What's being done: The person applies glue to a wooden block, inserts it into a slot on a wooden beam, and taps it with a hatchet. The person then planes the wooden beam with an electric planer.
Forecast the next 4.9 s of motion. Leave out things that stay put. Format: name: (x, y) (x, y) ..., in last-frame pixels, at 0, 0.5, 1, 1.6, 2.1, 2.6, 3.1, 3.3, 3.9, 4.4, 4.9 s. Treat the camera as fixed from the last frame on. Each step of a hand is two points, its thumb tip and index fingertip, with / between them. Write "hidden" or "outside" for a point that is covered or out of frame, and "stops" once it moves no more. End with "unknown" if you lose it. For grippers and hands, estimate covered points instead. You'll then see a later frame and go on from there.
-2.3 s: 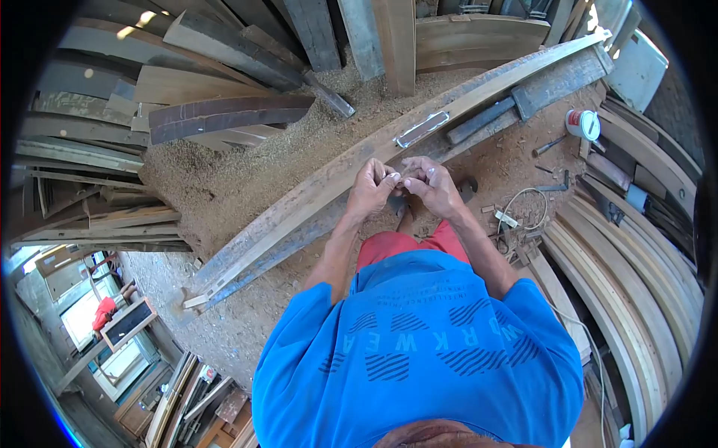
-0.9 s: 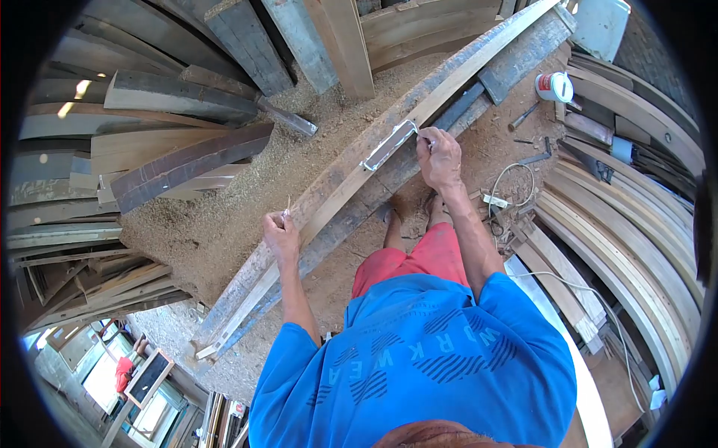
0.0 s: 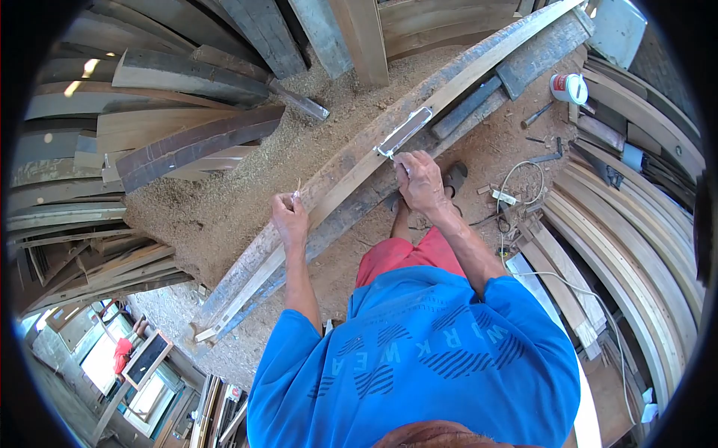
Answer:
thin glue applicator stick: (392, 159) (376, 121) (381, 101) (385, 84) (425, 101) (424, 96) (400, 123) (392, 134) (376, 146) (367, 120) (364, 114)
thin pale wooden stick: (298, 188) (297, 189) (277, 195) (300, 195) (306, 191) stops
left hand: (297, 197)/(291, 200) (296, 196)/(292, 199) (273, 190)/(269, 206) (300, 200)/(294, 206) (301, 197)/(297, 206) stops
right hand: (400, 169)/(398, 161) (383, 119)/(379, 117) (277, 146)/(264, 139) (391, 89)/(386, 89) (431, 93)/(426, 94) (428, 91)/(424, 92) (410, 114)/(408, 116) (401, 121)/(400, 123) (382, 136)/(378, 139) (372, 117)/(371, 121) (375, 103)/(378, 107)

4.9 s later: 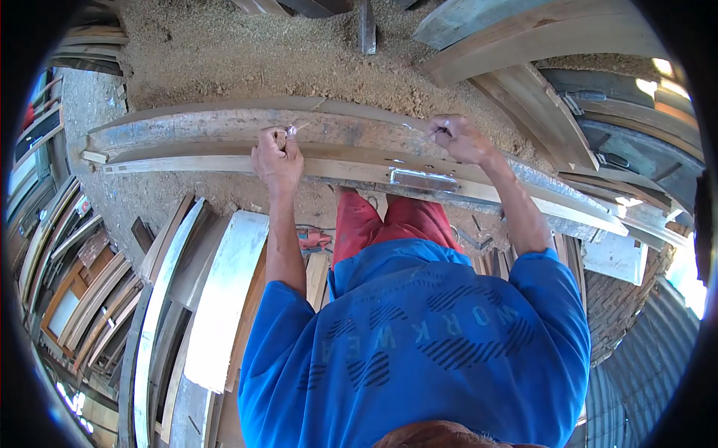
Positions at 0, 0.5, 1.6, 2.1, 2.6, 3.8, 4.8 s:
thin glue applicator stick: (416, 130) (439, 176) hidden (457, 140) (443, 132) hidden hidden
thin pale wooden stick: (300, 128) (298, 127) (297, 128) (298, 127) (300, 129) (340, 129) (394, 192)
left hand: (294, 133)/(282, 134) (294, 132)/(282, 133) (292, 132)/(280, 133) (292, 131)/(279, 132) (292, 132)/(278, 132) (334, 136)/(329, 122) (335, 149)/(334, 137)
right hand: (435, 137)/(431, 138) (448, 176)/(446, 171) (456, 177)/(449, 171) (469, 141)/(466, 142) (456, 131)/(457, 129) (464, 175)/(462, 169) (395, 204)/(398, 201)

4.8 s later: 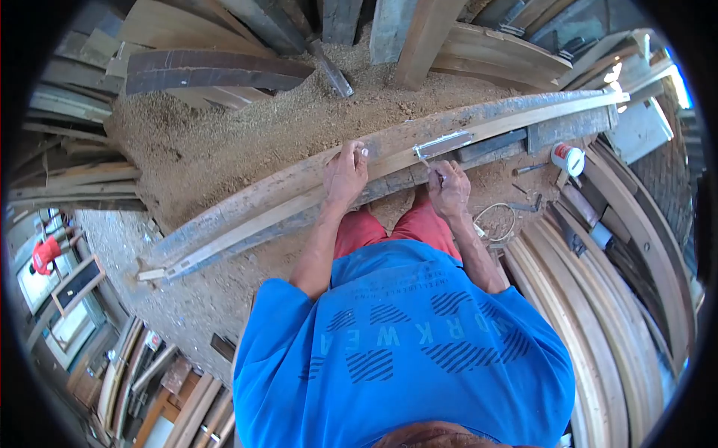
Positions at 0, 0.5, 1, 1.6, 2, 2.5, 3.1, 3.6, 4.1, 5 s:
small dark wooden block: (443, 144) (443, 144) (443, 144) (443, 146) (449, 147) (457, 145) (465, 143) (456, 146) (452, 146) (452, 140)
thin pale wooden stick: (425, 162) (421, 161) (456, 152) (465, 165) (478, 170) (507, 175) (507, 167) (498, 166) (486, 161) (499, 134)
left hand: (364, 155)/(359, 147) (367, 156)/(364, 147) (394, 158)/(395, 134) (408, 175)/(419, 157) (415, 143)/(420, 136) (469, 142)/(476, 139) (453, 157)/(472, 145) (430, 172)/(445, 155) (350, 148)/(362, 136) (455, 144)/(458, 120)
right hand: (432, 172)/(433, 167) (419, 167)/(421, 161) (454, 165)/(454, 162) (464, 176)/(464, 174) (476, 181)/(476, 179) (505, 185)/(505, 183) (505, 177)/(505, 176) (497, 177)/(496, 175) (486, 174)/(485, 171) (501, 144)/(501, 142)

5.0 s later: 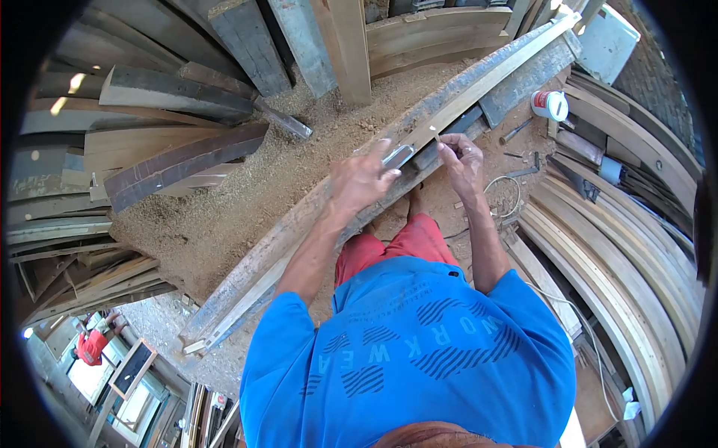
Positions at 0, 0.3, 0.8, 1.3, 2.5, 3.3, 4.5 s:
small dark wooden block: (394, 159) (395, 161) (396, 164) (381, 183) (381, 183) (391, 173) (382, 166)
hatchet with dark handle: (467, 121) (467, 121) (467, 121) (467, 121) hidden hidden (475, 178)
thin pale wooden stick: (435, 136) (441, 95) (434, 97) (421, 145) (356, 187) hidden hidden
left hand: (388, 169)/(383, 143) (411, 160)/(408, 153) (409, 158)/(404, 154) (311, 188)/(304, 183) (309, 192)/(297, 185) (360, 177)/(349, 177) (413, 179)/(416, 147)
right hand: (439, 145)/(441, 142) (449, 104)/(449, 97) (442, 105)/(442, 102) (433, 146)/(429, 142) (366, 176)/(364, 175) (450, 104)/(463, 113) (469, 161)/(470, 164)

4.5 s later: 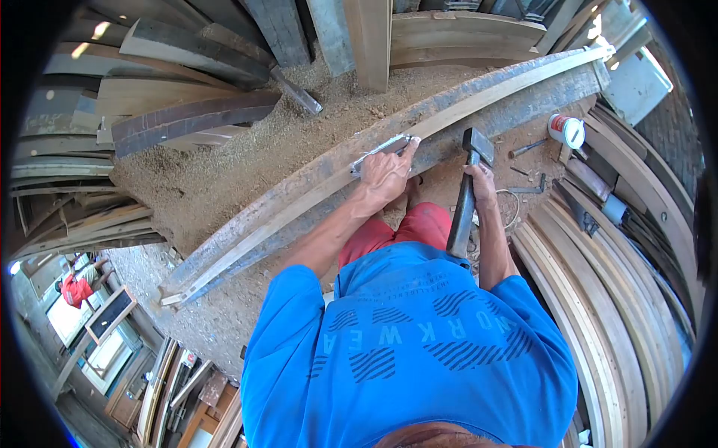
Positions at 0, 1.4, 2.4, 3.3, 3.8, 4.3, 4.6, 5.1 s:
hatchet with dark handle: (469, 183) (429, 165) (399, 177) (417, 167) (421, 155) (423, 153) (436, 162) (396, 172)
left hand: (405, 171)/(414, 140) (359, 175)/(353, 167) (355, 174)/(352, 164) stops
right hand: (466, 165)/(467, 168) (420, 172)/(432, 162) (396, 186)/(404, 172) (408, 178)/(421, 169) (418, 164)/(431, 156) (422, 166)/(434, 157) (426, 171)/(438, 159) (397, 186)/(407, 175)

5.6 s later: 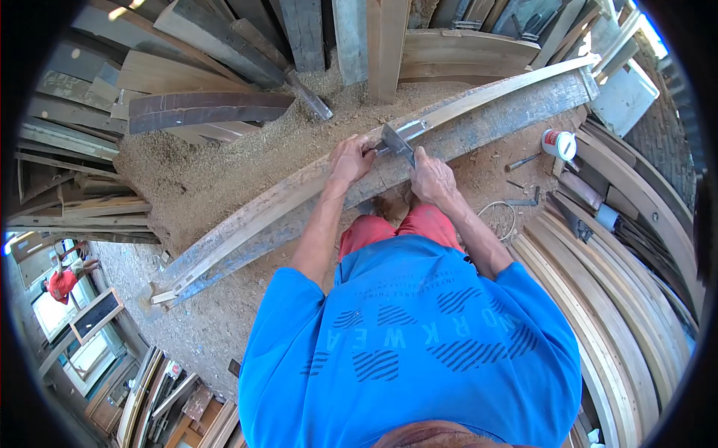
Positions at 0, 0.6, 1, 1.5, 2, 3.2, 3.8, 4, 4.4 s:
small dark wooden block: (401, 134) (415, 127) (399, 137) (391, 141) (389, 141) (400, 133) (397, 136) (395, 135) (389, 137)
hatchet with dark handle: (408, 157) (459, 184) (461, 174) (416, 157) (422, 151) (461, 135) (441, 142) (423, 147) (431, 147)
left hand: (372, 154)/(368, 148) (422, 129)/(408, 122) (401, 113)/(394, 112) (373, 155)/(370, 147) (376, 154)/(373, 143) (377, 153)/(374, 145) (376, 153)/(373, 144) (375, 151)/(374, 144) (367, 148)/(371, 139)
right hand: (413, 170)/(421, 161) (452, 191)/(461, 185) (454, 181)/(462, 174) (408, 162)/(419, 153) (415, 158)/(426, 152) (451, 135)/(461, 129) (437, 147)/(447, 143) (425, 152)/(435, 148) (426, 156)/(437, 152)

